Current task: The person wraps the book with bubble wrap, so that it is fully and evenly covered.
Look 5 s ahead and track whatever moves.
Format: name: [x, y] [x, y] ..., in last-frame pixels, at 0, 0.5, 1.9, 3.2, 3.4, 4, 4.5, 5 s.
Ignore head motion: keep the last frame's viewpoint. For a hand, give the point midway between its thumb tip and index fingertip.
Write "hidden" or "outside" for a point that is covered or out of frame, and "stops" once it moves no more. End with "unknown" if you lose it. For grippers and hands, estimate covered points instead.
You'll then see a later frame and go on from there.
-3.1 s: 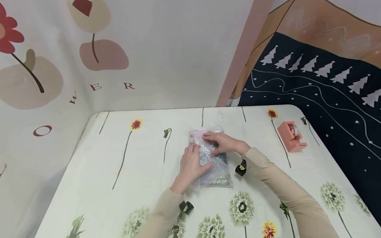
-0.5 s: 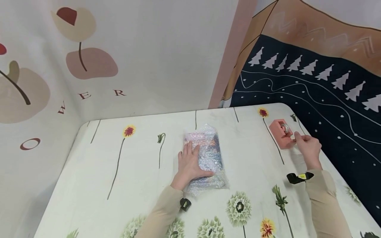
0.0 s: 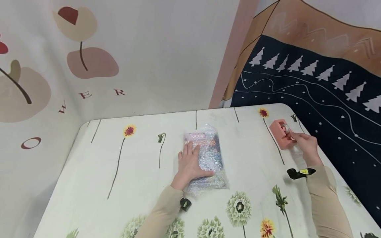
piece of clear tape: hidden hidden [292, 140] [295, 145] [294, 147] [295, 145] [295, 147] [285, 148]
right hand: [287, 133] [287, 135] [292, 140] [294, 150] [292, 151] [289, 149] [288, 150] [282, 148]

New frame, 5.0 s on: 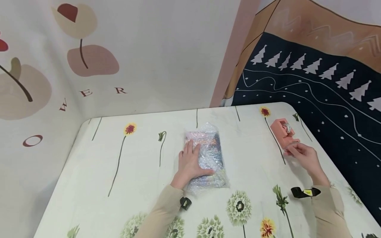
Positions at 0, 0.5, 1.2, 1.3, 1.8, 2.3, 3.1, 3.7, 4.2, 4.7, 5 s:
piece of clear tape: [286, 147] [261, 137] [222, 142] [217, 142] [208, 145] [206, 147] [206, 150] hidden hidden hidden hidden
right hand: [283, 148] [261, 140] [219, 141] [214, 143] [205, 148] [203, 151] [203, 155] [203, 157] [210, 156] [207, 156] [201, 156]

